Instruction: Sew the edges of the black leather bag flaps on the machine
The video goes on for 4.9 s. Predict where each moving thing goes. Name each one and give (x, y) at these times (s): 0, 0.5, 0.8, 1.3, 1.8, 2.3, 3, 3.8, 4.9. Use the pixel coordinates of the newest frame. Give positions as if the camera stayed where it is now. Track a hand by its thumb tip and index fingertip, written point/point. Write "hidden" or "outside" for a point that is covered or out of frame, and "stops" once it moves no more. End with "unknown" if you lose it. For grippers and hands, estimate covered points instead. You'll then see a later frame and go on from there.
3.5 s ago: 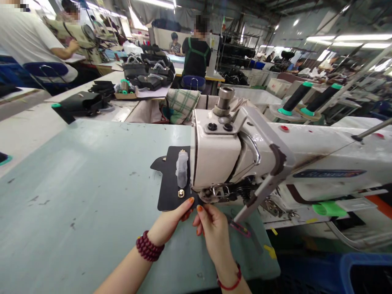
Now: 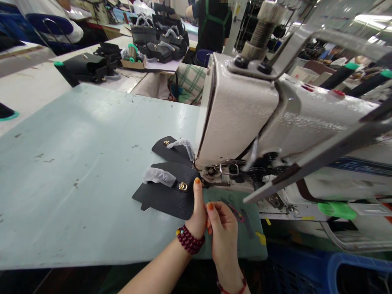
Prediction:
black leather flap with wrapped handle: (167, 189) (163, 182) (163, 182) (163, 182) (163, 182) (172, 177) (157, 192) (162, 190) (160, 188)
black leather flap with wrapped handle: (173, 150) (173, 150) (188, 151) (132, 137) (130, 116) hidden hidden hidden hidden
pink thread snips: (237, 215) (234, 212) (236, 208) (178, 179) (203, 220) (244, 213) stops
left hand: (203, 188)/(211, 198) (184, 224)/(191, 230) (191, 144)/(193, 141) (99, 118)/(106, 122) (118, 71)/(123, 71) (158, 209)/(168, 194) (188, 198)/(190, 180) (189, 190)/(190, 173) (192, 184)/(194, 176)
right hand: (209, 203)/(205, 210) (236, 212)/(237, 207) (246, 217)/(240, 213) (182, 185)/(186, 186) (205, 224)/(202, 226) (214, 199)/(208, 195) (200, 193)/(195, 210) (199, 194)/(191, 205) (200, 187)/(194, 202)

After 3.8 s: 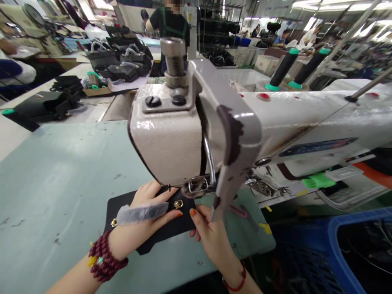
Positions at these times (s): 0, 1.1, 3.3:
black leather flap with wrapped handle: (152, 217) (149, 216) (171, 201)
right hand: (192, 208)/(188, 221) (192, 200)/(191, 216) (189, 193)/(192, 209)

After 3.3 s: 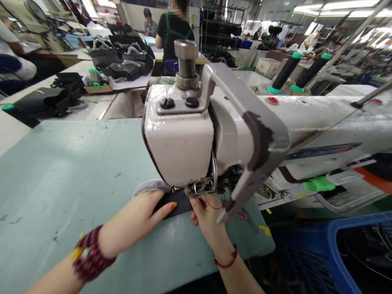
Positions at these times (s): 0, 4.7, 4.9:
black leather flap with wrapped handle: (171, 202) (164, 223) (163, 225)
right hand: (190, 194)/(192, 210) (204, 204)/(204, 220) (204, 203)/(198, 212)

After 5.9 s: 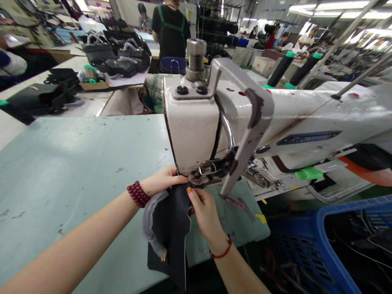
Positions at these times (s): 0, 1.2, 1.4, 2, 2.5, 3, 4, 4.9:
black leather flap with wrapped handle: (170, 231) (192, 234) (191, 232) (188, 221) (192, 238) (191, 234) (192, 222) (193, 219)
right hand: (189, 189)/(185, 202) (196, 200)/(202, 213) (197, 199)/(202, 212) (202, 210)/(209, 226) (197, 216)/(200, 233) (197, 217)/(203, 233) (196, 197)/(204, 213) (197, 188)/(195, 203)

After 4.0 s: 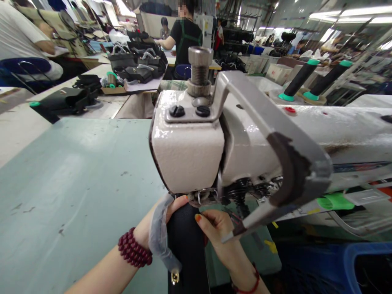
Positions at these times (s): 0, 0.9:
left hand: (196, 217)/(202, 199) (191, 205)/(194, 202)
right hand: (196, 215)/(203, 235) (197, 205)/(195, 220)

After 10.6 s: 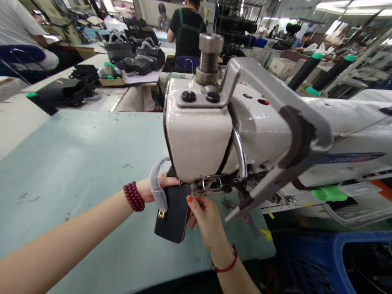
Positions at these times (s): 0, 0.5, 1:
black leather flap with wrapped handle: (173, 207) (182, 205) (180, 202)
left hand: (184, 182)/(191, 179) (184, 188)/(190, 186) (185, 189)/(190, 188)

